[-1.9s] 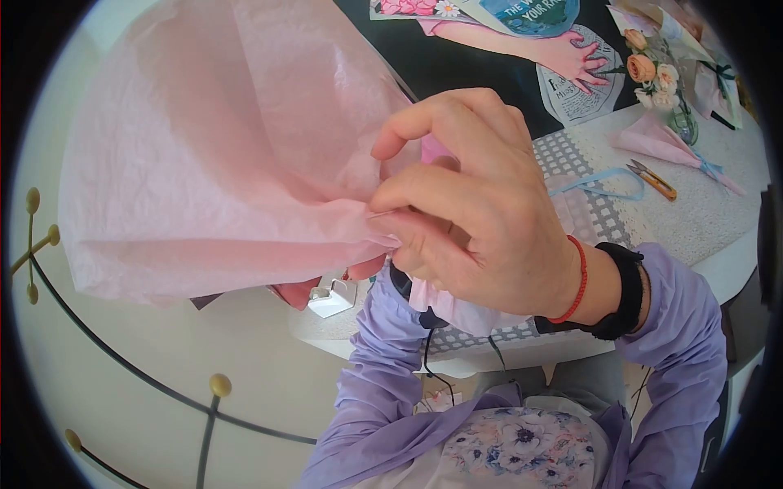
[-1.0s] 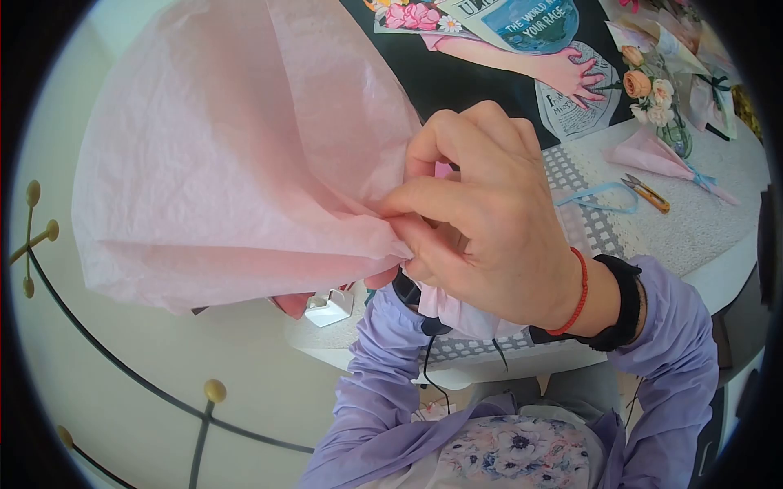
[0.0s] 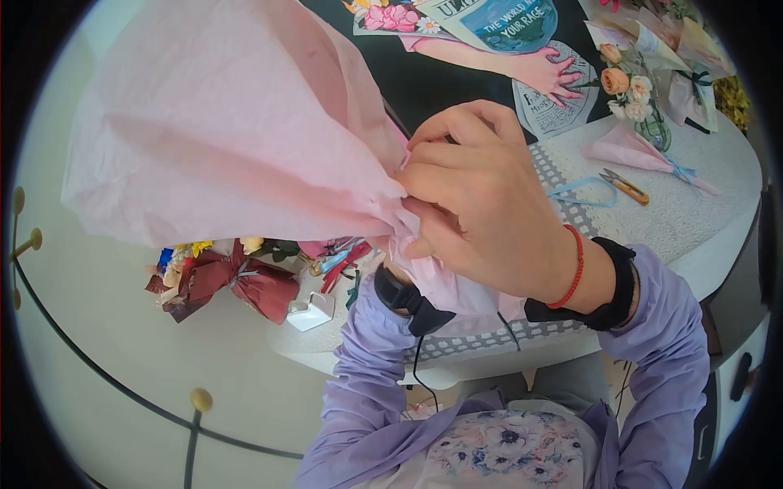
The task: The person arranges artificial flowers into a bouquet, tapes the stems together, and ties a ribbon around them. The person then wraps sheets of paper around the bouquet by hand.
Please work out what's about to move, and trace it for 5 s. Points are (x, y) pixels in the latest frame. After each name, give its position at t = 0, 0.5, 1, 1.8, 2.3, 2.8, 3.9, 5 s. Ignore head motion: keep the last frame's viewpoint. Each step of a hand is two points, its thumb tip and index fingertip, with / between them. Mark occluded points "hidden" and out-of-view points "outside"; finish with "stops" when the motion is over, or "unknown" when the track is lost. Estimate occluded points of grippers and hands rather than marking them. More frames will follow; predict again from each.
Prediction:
rose bouquet in pink wrapping paper: (275, 153) (302, 109) (329, 80) (415, 152) (434, 227) (484, 275) (485, 290) (479, 297)
left hand: (381, 209)/(409, 165) (382, 180)/(418, 136) (424, 141)/(440, 133) (423, 178)/(425, 171) (411, 230)/(411, 221) (425, 181)/(423, 173) (415, 184)/(404, 152) (406, 186)/(390, 165)
right hand: (421, 210)/(418, 197) (441, 220)/(441, 209) (461, 143)/(472, 72) outside (434, 0)/(440, 15) (687, 211)/(615, 123) (639, 221)/(590, 190) (631, 262)/(609, 233)

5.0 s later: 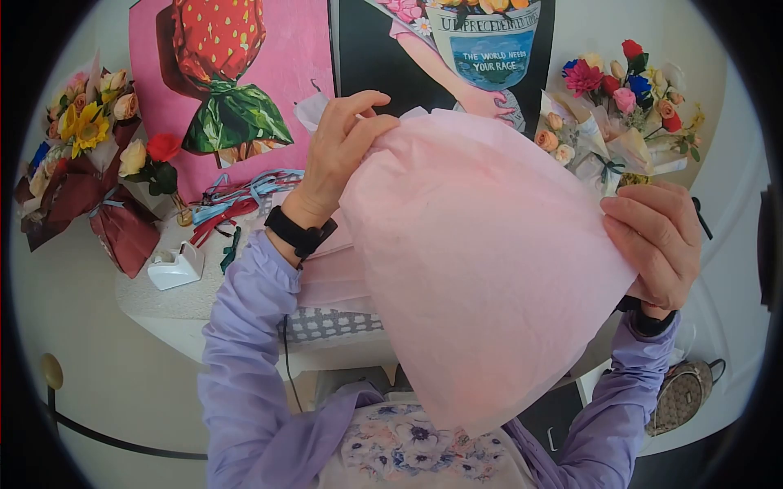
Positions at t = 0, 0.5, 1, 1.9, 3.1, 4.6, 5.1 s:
rose bouquet in pink wrapping paper: (471, 257) (477, 257) (482, 260) (404, 134) (391, 81) (477, 121) (469, 141)
left hand: (381, 144)/(391, 117) (393, 153)/(400, 131) (393, 152)/(400, 135) (355, 192)/(366, 175) (364, 172)/(374, 151) (416, 160)/(435, 144) (380, 205)/(397, 182)
right hand: (608, 239)/(618, 215) (614, 224)/(618, 194) (594, 227)/(596, 183) (602, 72)/(588, 62) (551, 75)/(552, 62) (601, 25)/outside (573, 22)/(566, 19)

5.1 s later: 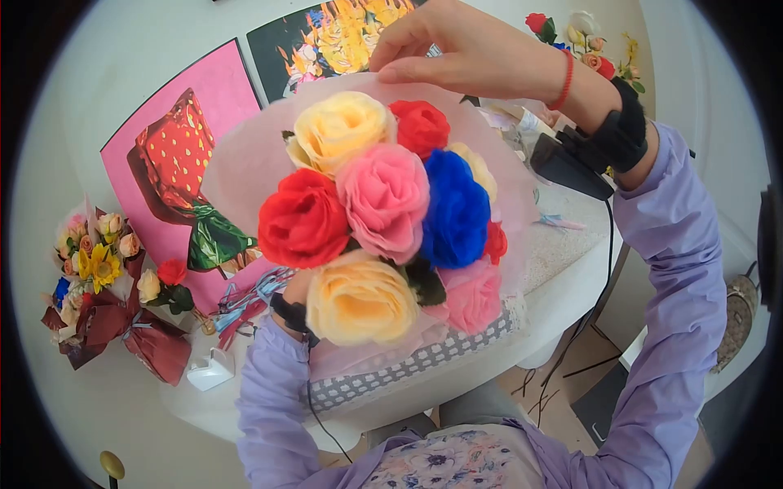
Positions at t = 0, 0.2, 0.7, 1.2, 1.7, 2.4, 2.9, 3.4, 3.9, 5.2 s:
rose bouquet in pink wrapping paper: (379, 214) (362, 208) (352, 208) (325, 156) (295, 115) (293, 142) (293, 143) (298, 146) (296, 155) (280, 160)
left hand: (347, 283)/(354, 260) (344, 268)/(349, 247) (323, 265)/(324, 247) (347, 232)/(346, 221) (347, 184)/(349, 180) (355, 209)/(357, 194) (354, 212)/(356, 195) (354, 205)/(364, 203) (355, 212)/(368, 211) (339, 196)/(361, 211)
right hand: (398, 76)/(399, 71) (429, 91)/(426, 81) (450, 85)/(458, 81) (452, 75)/(454, 65) (368, 184)/(364, 169) (341, 203)/(342, 188) (340, 204)/(341, 200) (349, 190)/(366, 173) (344, 193)/(346, 187) (358, 188)/(358, 186)

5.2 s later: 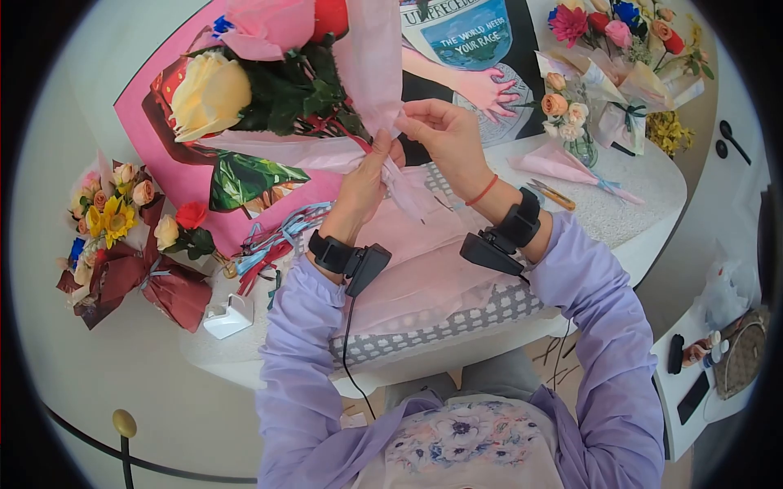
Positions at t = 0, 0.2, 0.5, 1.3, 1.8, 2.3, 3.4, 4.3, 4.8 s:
rose bouquet in pink wrapping paper: (306, 86) (308, 83) (311, 82) (367, 82) (373, 111) (348, 70) (321, 85) (315, 90) (332, 78)
left hand: (378, 128)/(403, 147) (377, 127)/(403, 143) (381, 131)/(401, 139) (389, 157)/(389, 138) (365, 181)/(363, 157) (389, 144)/(392, 139) (358, 116)/(397, 121) (375, 134)/(397, 139) (390, 142)/(411, 145)
right hand: (401, 118)/(401, 117) (399, 124)/(395, 122) (395, 128)/(392, 129) (402, 154)/(410, 132) (410, 182)/(409, 172) (386, 149)/(404, 123) (389, 138)/(387, 131) (388, 175)/(384, 166) (382, 154)/(396, 115)

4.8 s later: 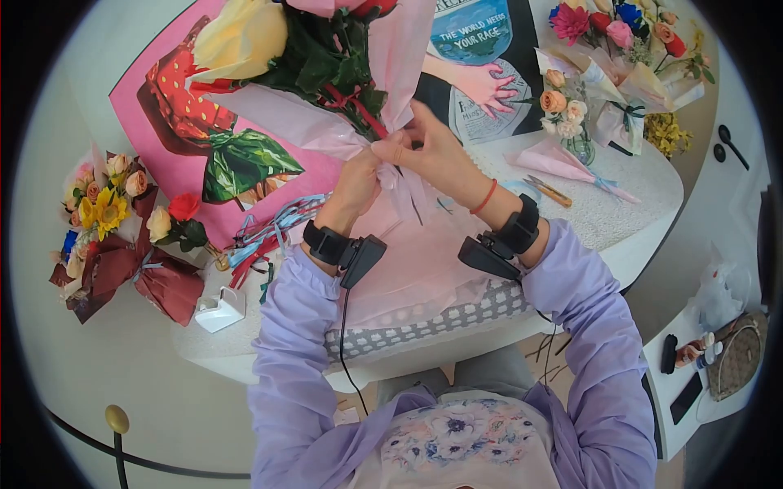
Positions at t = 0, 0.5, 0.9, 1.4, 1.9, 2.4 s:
rose bouquet in pink wrapping paper: (330, 67) (310, 69) (308, 78) (311, 79) (304, 79) (313, 84)
left hand: (387, 133)/(408, 137) (382, 119)/(404, 115) (377, 122)/(398, 119) (372, 123)/(393, 120) (369, 123)/(389, 120) (388, 130)/(404, 134)
right hand: (379, 145)/(394, 106) (398, 147)/(410, 109) (396, 143)/(403, 129) (395, 147)/(411, 143) (396, 141)/(404, 142) (391, 150)/(400, 153)

